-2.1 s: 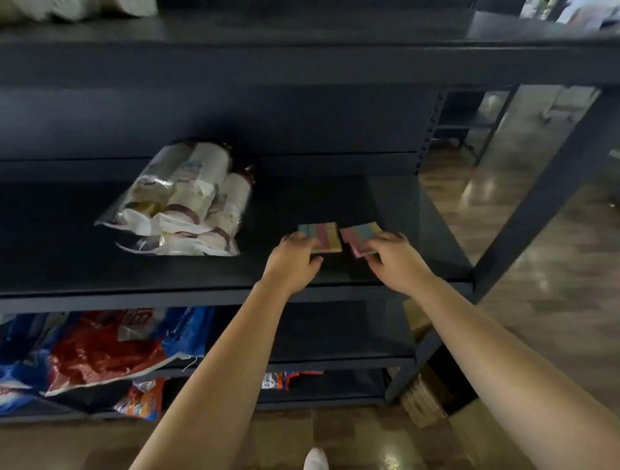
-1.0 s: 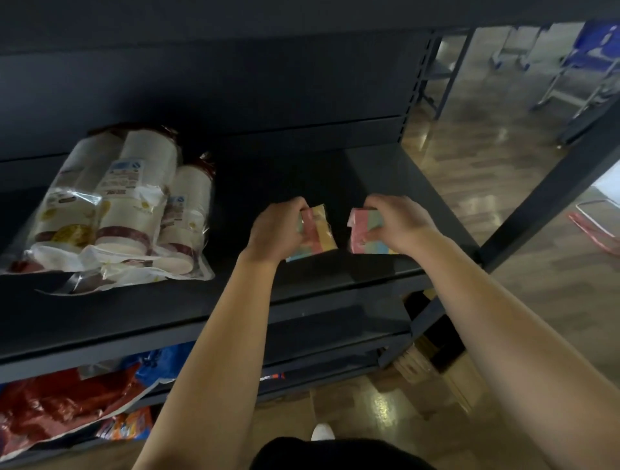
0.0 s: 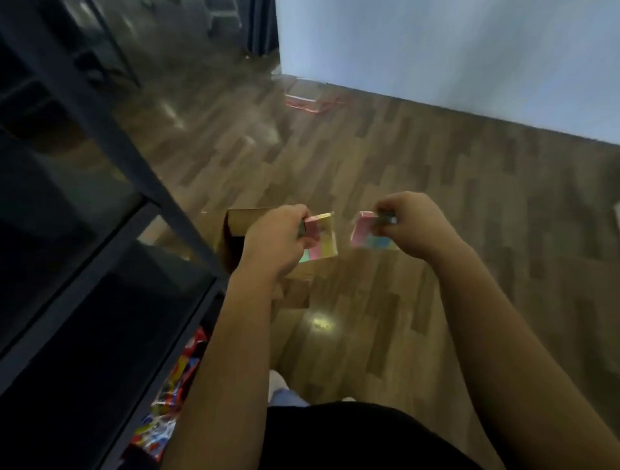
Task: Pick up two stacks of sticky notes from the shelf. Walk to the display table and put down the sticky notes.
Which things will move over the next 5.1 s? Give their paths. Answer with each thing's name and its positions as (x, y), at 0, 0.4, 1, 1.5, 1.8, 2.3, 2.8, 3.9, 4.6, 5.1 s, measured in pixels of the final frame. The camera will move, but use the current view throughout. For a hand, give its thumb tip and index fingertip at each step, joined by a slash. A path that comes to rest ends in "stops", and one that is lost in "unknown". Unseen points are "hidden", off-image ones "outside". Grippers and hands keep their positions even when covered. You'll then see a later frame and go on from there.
rainbow striped sticky note pad: (318, 237) (486, 236) outside outside outside outside outside outside outside outside
rainbow striped sticky note pad: (373, 231) (542, 265) outside outside outside outside outside hidden outside outside
left hand: (314, 239)/(310, 233) (467, 232)/(468, 228) outside outside outside outside outside outside outside outside
right hand: (375, 230)/(372, 226) (541, 269)/(540, 259) outside outside outside outside outside unknown

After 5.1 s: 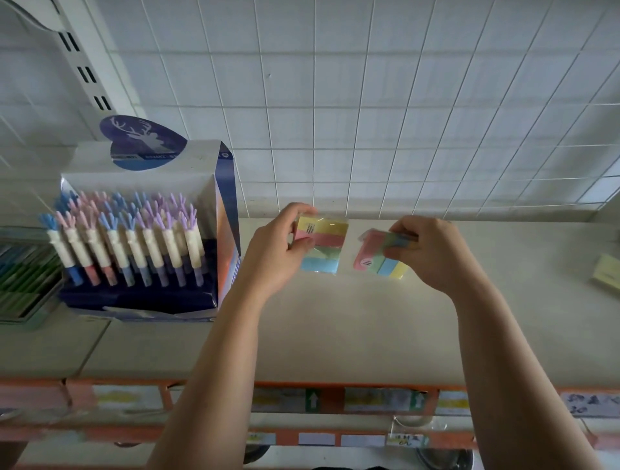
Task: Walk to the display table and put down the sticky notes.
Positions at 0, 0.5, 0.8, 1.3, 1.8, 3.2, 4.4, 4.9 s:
rainbow striped sticky note pad: (320, 244) (318, 226) (308, 251) (309, 255) (315, 232) (311, 225) hidden hidden
rainbow striped sticky note pad: (382, 254) (384, 261) (385, 259) (384, 257) (385, 257) (347, 246) (313, 226) (311, 221)
left hand: (313, 237)/(317, 212) (298, 225)/(284, 220) (296, 249)/(293, 245) (303, 268)/(293, 253) (306, 240)/(297, 228) (297, 282)/(295, 272) stops
right hand: (388, 252)/(389, 243) (390, 259)/(390, 249) (392, 257)/(391, 247) (391, 255)/(391, 246) (392, 254)/(392, 246) (356, 247)/(351, 234) (318, 245)/(324, 229) (318, 237)/(323, 219)

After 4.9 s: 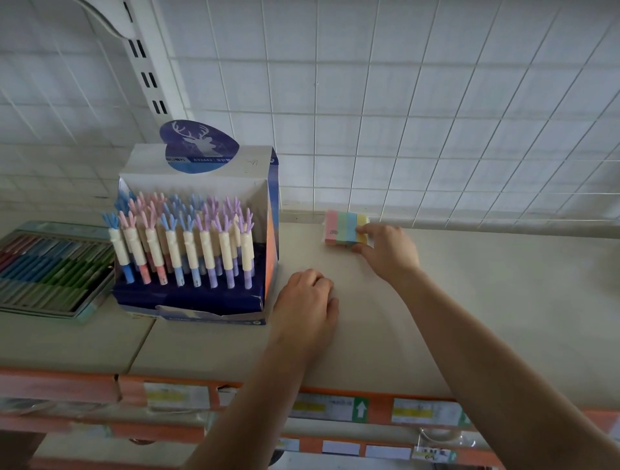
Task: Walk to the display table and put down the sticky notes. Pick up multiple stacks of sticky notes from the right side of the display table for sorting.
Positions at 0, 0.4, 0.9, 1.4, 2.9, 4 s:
left hand: (337, 289)/(335, 277) (337, 291)/(337, 279) (383, 309)/(375, 297) (525, 326)/(515, 305) outside outside
right hand: (355, 243)/(359, 226) (354, 253)/(365, 224) (402, 281)/(398, 273) (539, 310)/(530, 298) outside outside

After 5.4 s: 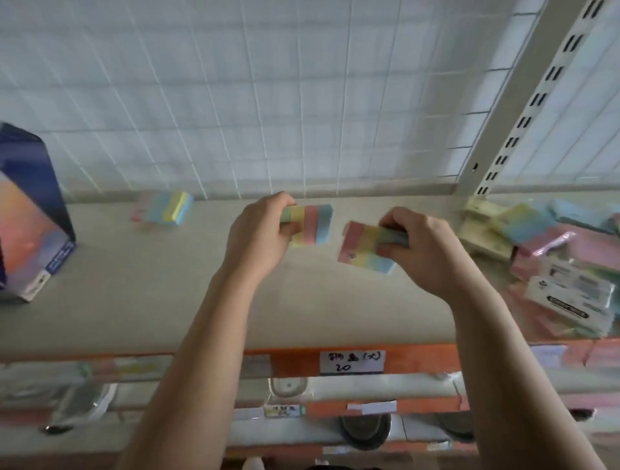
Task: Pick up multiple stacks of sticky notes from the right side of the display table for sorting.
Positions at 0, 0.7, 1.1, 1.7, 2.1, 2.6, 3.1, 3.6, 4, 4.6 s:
rainbow striped sticky note pad: (306, 224) (145, 211) (143, 207) (146, 209) (138, 205) (140, 201) (123, 201) hidden hidden hidden
rainbow striped sticky note pad: (370, 247) (164, 237) (141, 241) (136, 247) (127, 250) (132, 248) (129, 239) (100, 201) (111, 202) (105, 201)
left hand: (292, 224)/(295, 211) (143, 215)/(138, 197) (141, 203)/(143, 186) (149, 209)/(145, 206) (153, 220)/(144, 203) (152, 216)/(143, 195) (134, 214)/(133, 205) (136, 260)/(144, 254) (134, 267)/(135, 267) (131, 257)/(140, 256)
right hand: (379, 248)/(380, 234) (224, 238)/(222, 228) (210, 244)/(211, 233) (208, 251)/(205, 239) (200, 251)/(196, 241) (200, 250)/(198, 239) (196, 240)/(195, 230) (156, 201)/(156, 183) (157, 199)/(159, 193) (142, 217)/(163, 195)

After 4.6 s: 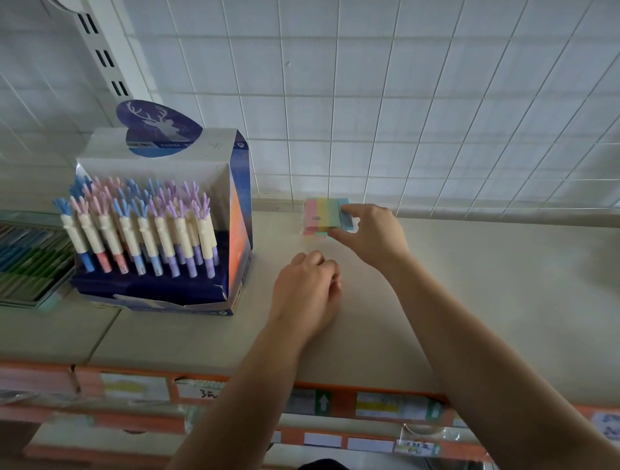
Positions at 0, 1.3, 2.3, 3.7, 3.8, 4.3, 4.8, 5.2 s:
left hand: (337, 274)/(338, 272) (340, 278)/(334, 274) (518, 280)/(510, 259) outside outside outside outside outside
right hand: (329, 230)/(342, 208) (335, 235)/(345, 214) (530, 264)/(527, 254) outside outside outside outside outside

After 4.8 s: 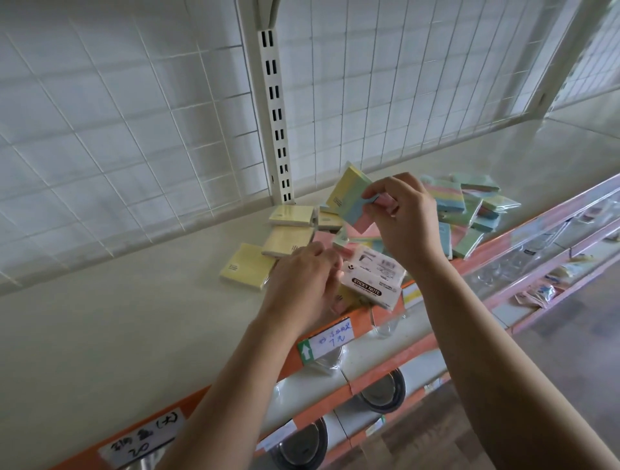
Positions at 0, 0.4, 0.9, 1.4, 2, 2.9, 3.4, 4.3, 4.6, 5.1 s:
rainbow striped sticky note pad: (355, 199) (388, 206) (355, 207) (178, 242) outside outside outside outside stops
striped sticky note pad with white back label: (373, 276) (377, 278) (343, 269) (193, 292) outside outside outside outside outside outside
left hand: (339, 265)/(339, 266) (376, 280)/(370, 246) (340, 280)/(331, 241) (185, 305)/(167, 281) outside outside outside outside outside outside
right hand: (372, 209)/(368, 198) (401, 217)/(396, 206) (372, 218)/(367, 207) (229, 238)/(215, 227) outside outside outside outside outside outside

